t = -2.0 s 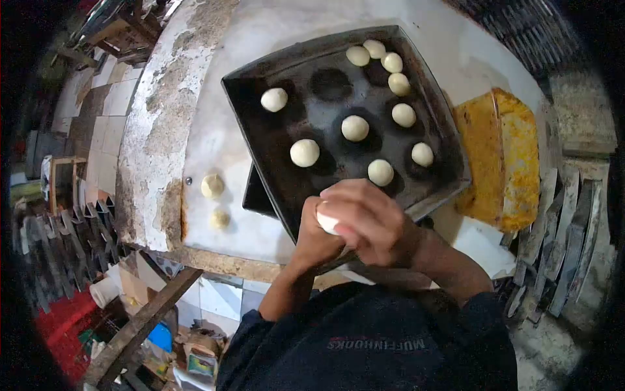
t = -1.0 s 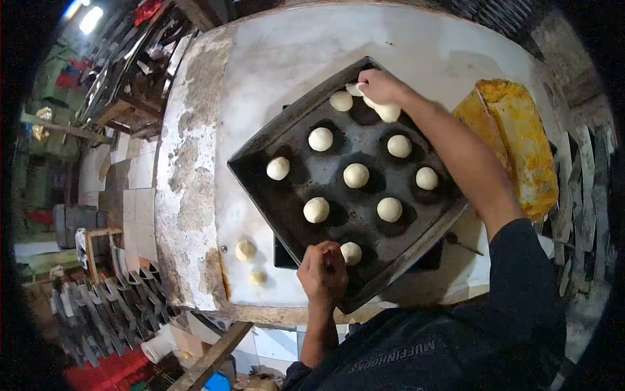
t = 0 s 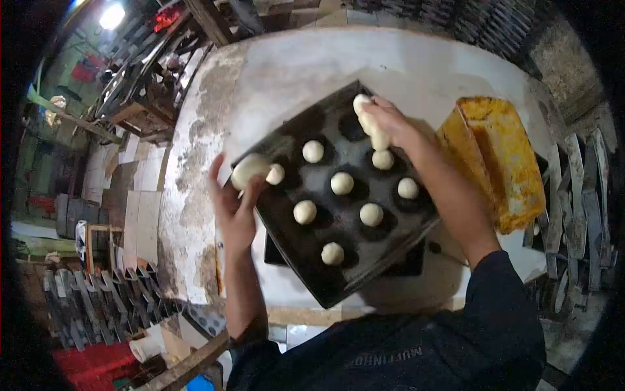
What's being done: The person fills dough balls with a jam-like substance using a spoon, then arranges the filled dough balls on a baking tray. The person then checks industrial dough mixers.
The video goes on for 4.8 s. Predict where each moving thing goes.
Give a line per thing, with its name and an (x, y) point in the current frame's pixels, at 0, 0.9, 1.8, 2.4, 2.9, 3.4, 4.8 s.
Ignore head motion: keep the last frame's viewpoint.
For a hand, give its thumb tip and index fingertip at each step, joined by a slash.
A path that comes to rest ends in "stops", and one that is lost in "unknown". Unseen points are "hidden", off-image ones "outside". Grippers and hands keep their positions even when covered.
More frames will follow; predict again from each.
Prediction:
metal spoon: (446, 254) (446, 254) (446, 254) (479, 249) (484, 155) (483, 160) (458, 252)
pale dough ball: (250, 171) (473, 353) (468, 319) (447, 254) (450, 237) (460, 221) (500, 365)
clump of dough balls: (371, 122) hidden (381, 291) stops
left hand: (255, 177)/(229, 156) (473, 360)/(463, 353) (464, 319)/(467, 311) (442, 256)/(440, 243) (448, 239)/(434, 222) (457, 225)/(450, 208) (499, 372)/(499, 353)
right hand: (362, 106)/(360, 106) (477, 357)/(477, 340) (483, 306)/(473, 296) (484, 265)/(485, 254) (490, 165)/(487, 163) (497, 165)/(488, 169) (509, 359)/(514, 350)

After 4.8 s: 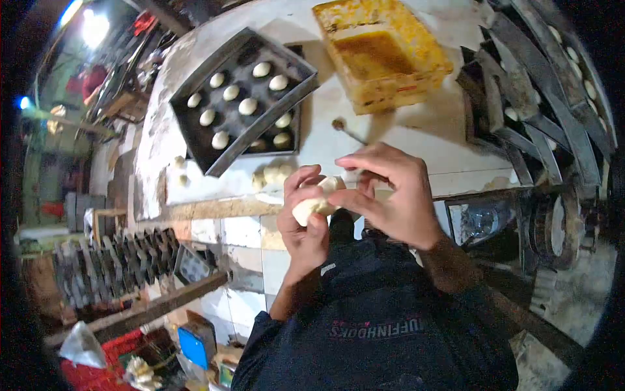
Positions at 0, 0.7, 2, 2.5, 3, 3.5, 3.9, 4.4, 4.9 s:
dark metal baking tray: (239, 100) (239, 100) (239, 100) (239, 100) (239, 100) (239, 100) (240, 103) (220, 85) (568, 50)
metal spoon: (352, 134) (352, 134) (352, 134) (349, 133) (275, 108) (264, 94) (364, 141) (355, 142) (345, 143)
pale dough ball: (217, 80) (217, 80) (217, 80) (217, 80) (217, 80) (217, 80) (217, 80) (188, 44) hidden
pale dough ball: (316, 202) (166, 161) (239, 58) (243, 55) (243, 55) (243, 55) (243, 55) outside hidden
pale dough ball: (221, 140) (221, 140) (221, 140) (221, 140) (221, 140) (221, 140) (221, 140) (177, 167) hidden
left hand: (319, 218)/(318, 185) (157, 178)/(176, 166) (189, 119)/(183, 118) (184, 118)/(181, 118) (183, 130)/(181, 132) (184, 153)/(177, 157) (210, 171)/(216, 167) (145, 236)/(157, 213) unknown
right hand: (338, 196)/(345, 179) (172, 167)/(167, 154) (235, 69)/(234, 55) (341, 134)/(345, 128) (262, 107)/(256, 100) (239, 96)/(240, 89) (360, 153)/(358, 137) (397, 79)/(398, 32) unknown

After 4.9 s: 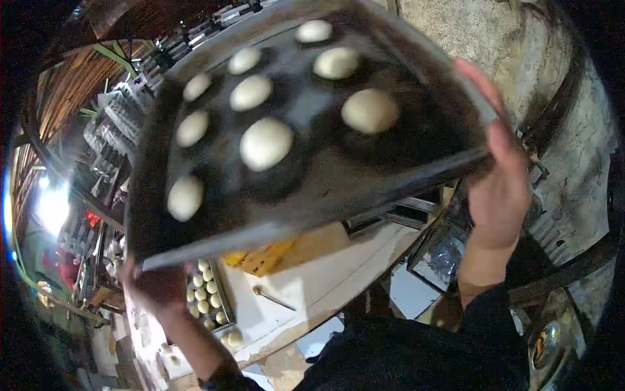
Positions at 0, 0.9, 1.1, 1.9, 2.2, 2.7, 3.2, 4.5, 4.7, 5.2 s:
dark metal baking tray: (298, 132) (350, 84) (330, 77) (303, 77) (308, 77) (323, 84) (347, 107) hidden hidden hidden
pale dough ball: (244, 61) (367, 56) (367, 56) (367, 56) (367, 56) (367, 56) hidden hidden hidden hidden
pale dough ball: (313, 31) (417, 56) (417, 56) (417, 56) (417, 56) (417, 56) hidden hidden hidden hidden
pale dough ball: (186, 197) (282, 84) (301, 94) (295, 96) (290, 92) (290, 92) hidden hidden hidden hidden
left hand: (126, 259)/(145, 235) (250, 105)/(262, 95) (258, 108)/(259, 97) (257, 107)/(253, 96) (255, 105)/(254, 94) (248, 96)/(251, 91) (286, 214)/(278, 217) outside outside outside
right hand: (500, 123)/(466, 62) (288, 73)/(292, 68) (300, 108)/(295, 99) (298, 98)/(298, 95) (286, 78)/(297, 88) (332, 80)/(317, 44) (414, 257)/(422, 243) outside unknown

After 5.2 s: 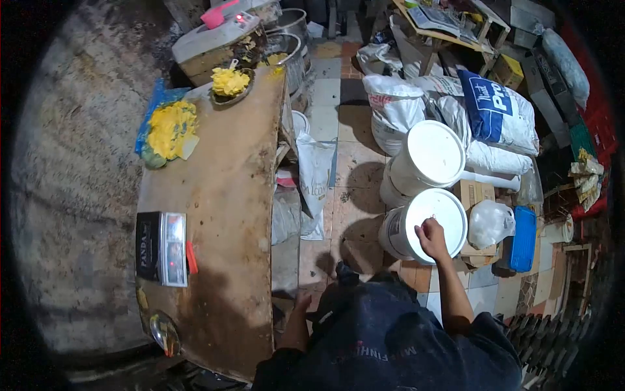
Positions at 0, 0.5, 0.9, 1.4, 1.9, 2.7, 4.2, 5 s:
pink plastic scoop: (215, 17) (215, 17) (215, 17) (215, 17) (215, 17) (229, 4) (292, 11) (293, 14)
left hand: (315, 290)/(314, 292) (316, 183)/(312, 185) (317, 148)/(314, 153) (312, 95)/(310, 100) (331, 69)/(330, 74) (321, 63)/(322, 66) (334, 45)/(336, 49) (332, 40)/(333, 43)
right hand: (418, 228)/(424, 232) (418, 108)/(418, 108) (353, 33)/(352, 32) (358, 13)/(358, 16) outside/(269, 0) outside (296, 2)/(297, 5) (298, 5)/(297, 8)

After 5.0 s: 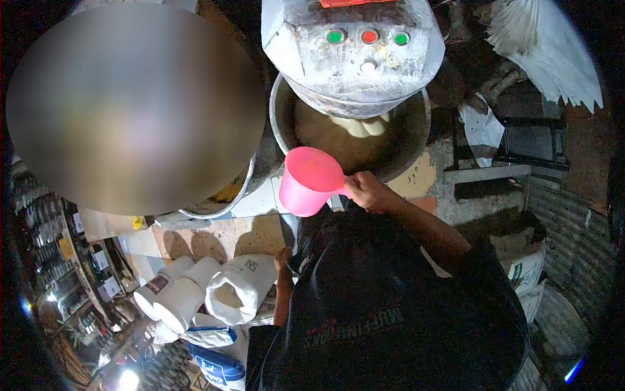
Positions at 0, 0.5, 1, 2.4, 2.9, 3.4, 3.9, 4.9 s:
pink plastic scoop: (311, 182) (311, 182) (309, 184) (304, 192) (302, 193) (302, 193) (300, 193) (299, 198)
right hand: (348, 193)/(343, 187) (347, 189)/(343, 186) (344, 188)/(342, 187) (338, 194)/(331, 183) (333, 187)/(342, 198) (334, 194)/(338, 194) (335, 197)/(332, 189) (328, 193)/(343, 205)

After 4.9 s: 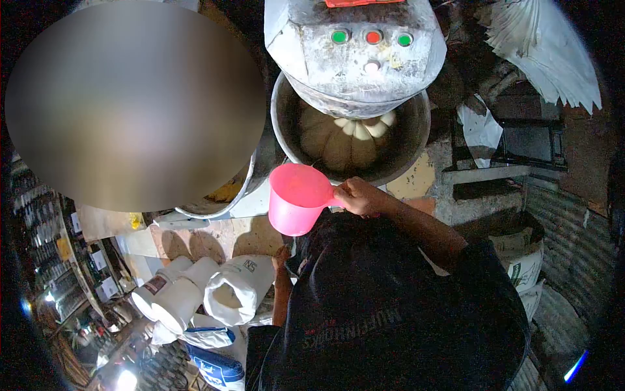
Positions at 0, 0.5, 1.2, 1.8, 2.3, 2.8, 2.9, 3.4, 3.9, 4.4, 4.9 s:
pink plastic scoop: (301, 197) (288, 185) (105, 87) (106, 80) stops
orange-handled dough scraper: (363, 3) (363, 3) (363, 3) (340, 5) (316, 10) (343, 118) (334, 117) (353, 126) (365, 126) (400, 96) outside
right hand: (330, 192)/(345, 205) (324, 191)/(319, 183) (93, 95)/(109, 97) (173, 10)/(169, 7) (324, 22)/(318, 10) (353, 123)/(351, 116) (341, 125)/(339, 118) (361, 110)/(364, 106) (364, 113)/(367, 108) (387, 108)/(388, 92) outside

